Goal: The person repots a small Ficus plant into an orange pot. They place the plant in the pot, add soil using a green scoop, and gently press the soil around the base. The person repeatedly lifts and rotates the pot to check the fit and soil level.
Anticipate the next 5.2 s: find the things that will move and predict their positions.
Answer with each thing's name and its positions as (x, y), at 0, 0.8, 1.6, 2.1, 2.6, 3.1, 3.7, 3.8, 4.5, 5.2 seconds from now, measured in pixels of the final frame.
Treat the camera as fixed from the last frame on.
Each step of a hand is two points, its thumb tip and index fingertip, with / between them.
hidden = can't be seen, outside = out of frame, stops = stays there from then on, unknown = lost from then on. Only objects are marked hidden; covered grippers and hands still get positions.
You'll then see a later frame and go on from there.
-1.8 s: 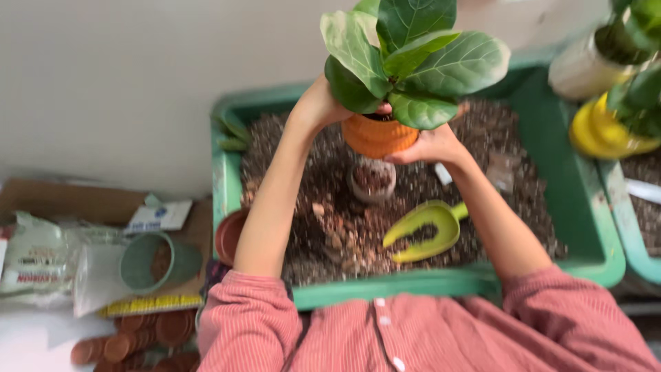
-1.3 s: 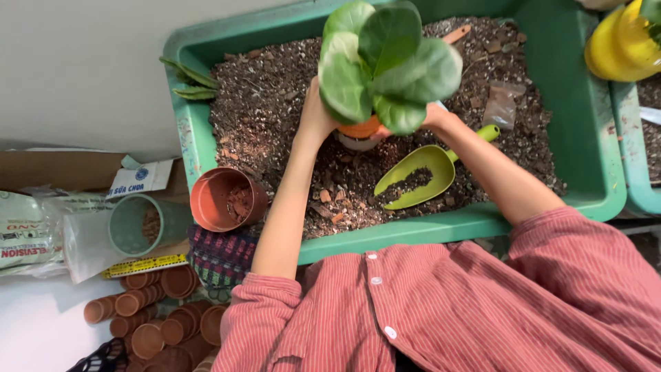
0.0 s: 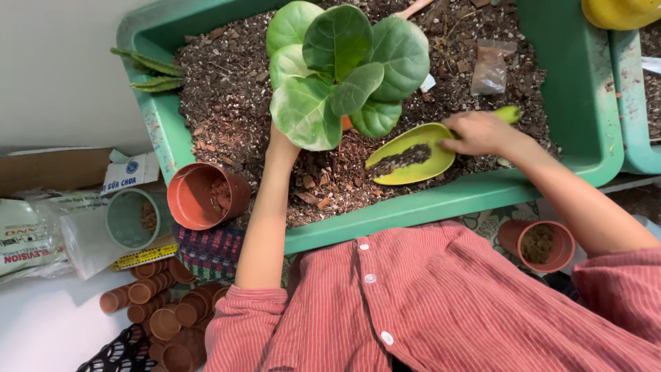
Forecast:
ficus plant in orange pot: (343, 88) (344, 92) (353, 90) (361, 88) (361, 88) (361, 88) (350, 61) (348, 59) (345, 73) (358, 77)
green plastic scoop: (423, 151) (433, 143) (462, 133) (476, 138) (473, 141) (486, 156) (473, 124) (462, 124) (470, 96) outside
left hand: (313, 100)/(313, 94) (344, 110)/(336, 94) (341, 119)/(327, 90) (388, 173)/(376, 139) (353, 149)/(351, 137) (416, 194)/(402, 181) (356, 81)/(366, 58) (357, 79)/(365, 57) (312, 158)/(292, 140) (373, 107)/(350, 85)
right hand: (442, 144)/(446, 129) (449, 148)/(456, 135) (481, 122)/(485, 117) (492, 124)/(492, 118) (499, 125)/(504, 129) (522, 139)/(533, 153) (510, 105)/(532, 124) (502, 103)/(525, 122) (503, 68)/(526, 83) outside

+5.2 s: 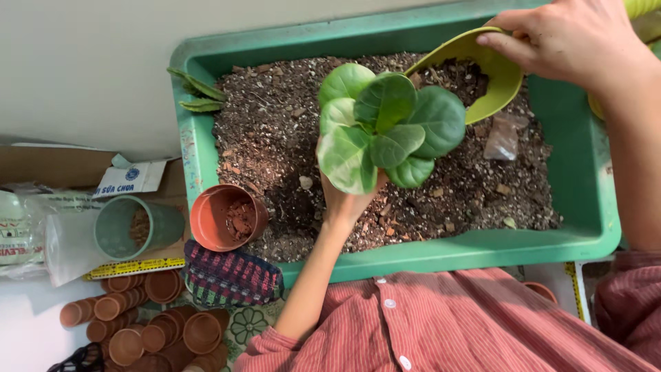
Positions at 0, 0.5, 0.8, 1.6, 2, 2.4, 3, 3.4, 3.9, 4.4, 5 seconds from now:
ficus plant in orange pot: (380, 136) (396, 155) (407, 161) (404, 155) (399, 144) (383, 182) (376, 138) (353, 126) (362, 136) (358, 146) (356, 157)
green plastic scoop: (483, 72) (469, 54) (453, 51) (514, 121) (535, 145) (484, 205) (490, 195) (485, 205) (464, 191) (444, 193) (438, 189)
left hand: (391, 166)/(374, 145) (389, 172)/(367, 131) (393, 170)/(364, 122) (379, 159)/(369, 125) (377, 164)/(365, 138) (379, 202)/(365, 177) (384, 173)/(372, 155) (360, 153)/(342, 127) (332, 141)/(330, 135) (348, 155)/(334, 155) (373, 230)/(376, 227)
right hand: (486, 44)/(500, 34) (461, 20)/(464, 5) (449, 17)/outside unknown

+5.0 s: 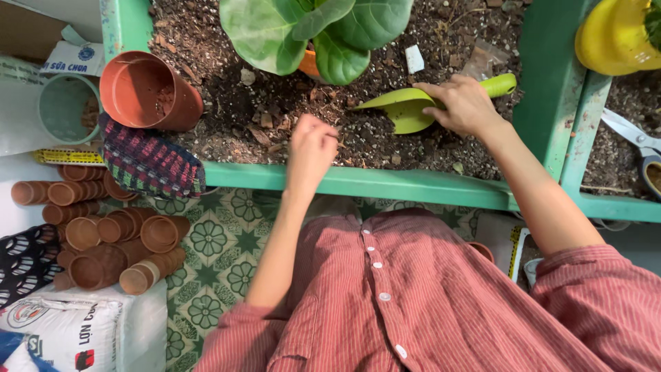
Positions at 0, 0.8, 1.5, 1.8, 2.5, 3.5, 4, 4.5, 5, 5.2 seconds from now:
ficus plant in orange pot: (314, 33) (314, 33) (314, 33) (314, 33) (314, 33) (314, 33) (323, 15) outside outside outside
green plastic scoop: (411, 106) (420, 110) (416, 112) (415, 116) (413, 96) (441, 115) (398, 132) (400, 122) stops
left hand: (328, 136)/(333, 134) (357, 128)/(359, 123) (369, 135)/(377, 127) (324, 130)/(325, 124) (339, 129)/(334, 116) (339, 118)/(329, 108) (345, 47)/(315, 31) (351, 44)/outside (351, 47)/outside (349, 48)/outside
right hand: (425, 113)/(417, 82) (434, 116)/(429, 85) (431, 117)/(427, 86) (426, 116)/(415, 90) (437, 104)/(440, 75) (466, 126)/(473, 109) (431, 128)/(435, 115) (379, 8)/outside outside outside

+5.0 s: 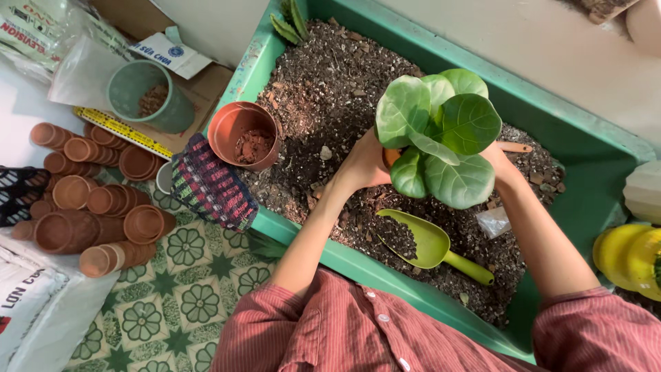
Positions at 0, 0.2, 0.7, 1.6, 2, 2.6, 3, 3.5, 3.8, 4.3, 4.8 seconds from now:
ficus plant in orange pot: (429, 141) (430, 140) (429, 145) (430, 140) (433, 143) (417, 139) (391, 132) (359, 135) (371, 130) (367, 136) (369, 128)
green plastic scoop: (421, 242) (421, 242) (421, 242) (421, 242) (421, 242) (421, 242) (422, 243) (463, 223) (569, 163) (543, 117) (556, 127)
left hand: (415, 177)/(410, 122) (414, 177)/(409, 123) (415, 178)/(413, 130) (414, 185)/(416, 133) (419, 174)/(409, 138) (426, 178)/(408, 140) (385, 160)/(381, 141) (376, 188)/(368, 165) (404, 182)/(393, 159) (372, 173)/(363, 163) (401, 150)/(386, 136)
right hand: (442, 140)/(434, 122) (441, 142)/(434, 127) (440, 143)/(433, 133) (439, 130)/(429, 123) (440, 134)/(430, 121) (452, 152)/(462, 125) (445, 246)/(447, 242) (490, 235)/(488, 243) (584, 167)/(591, 185) (552, 104)/(567, 90) (561, 128)/(586, 122)

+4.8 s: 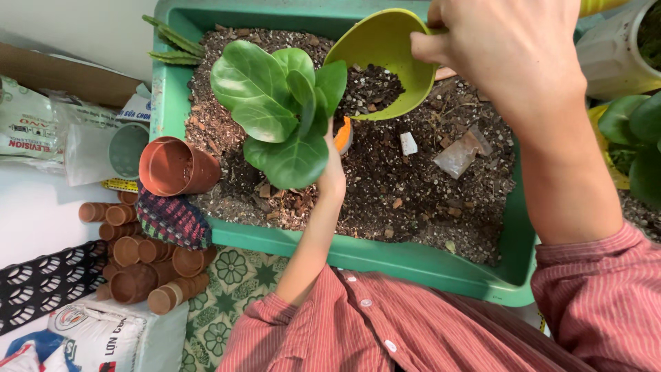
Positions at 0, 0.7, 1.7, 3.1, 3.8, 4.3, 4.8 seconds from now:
ficus plant in orange pot: (291, 116) (287, 120) (306, 115) (310, 130) (333, 122) (336, 122) (287, 102)
green plastic scoop: (386, 62) (354, 51) (428, 202) (391, 197) (429, 201) (441, 183) (443, 183)
left hand: (330, 124)/(315, 115) (301, 122)/(291, 109) (302, 145)/(303, 134) (341, 149)/(306, 133) (354, 153)/(306, 133) (365, 150)/(335, 144) (334, 127)/(303, 124)
right hand: (425, 50)/(448, 30) (372, 45)/(391, 29) (451, 200)/(475, 194) (420, 196)/(433, 190) (457, 200)/(460, 203) (466, 182)/(467, 191) (466, 180)/(467, 187)

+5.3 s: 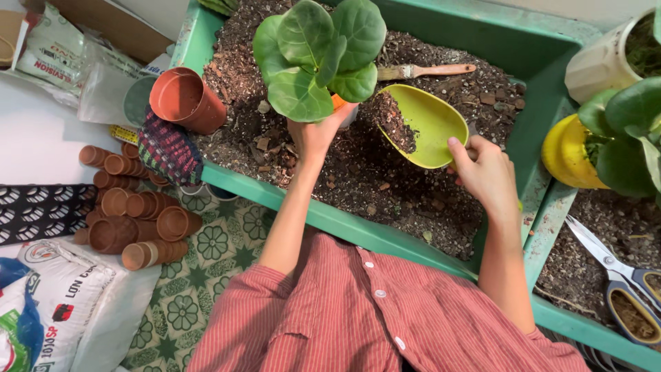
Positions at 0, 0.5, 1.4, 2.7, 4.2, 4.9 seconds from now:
ficus plant in orange pot: (320, 68) (309, 63) (314, 71) (337, 68) (341, 104) (326, 108)
green plastic scoop: (426, 127) (429, 87) (416, 90) (375, 180) stops
left hand: (354, 97)/(327, 79) (330, 76)/(273, 74) (335, 107)/(296, 90) (322, 107)/(306, 90) (312, 102)/(303, 87) (320, 112)/(320, 95)
right hand: (452, 140)/(455, 154) (462, 86)/(482, 108) (438, 89)/(464, 96) (348, 89)/(342, 78) (353, 85)/(349, 72) (335, 121)/(340, 106)

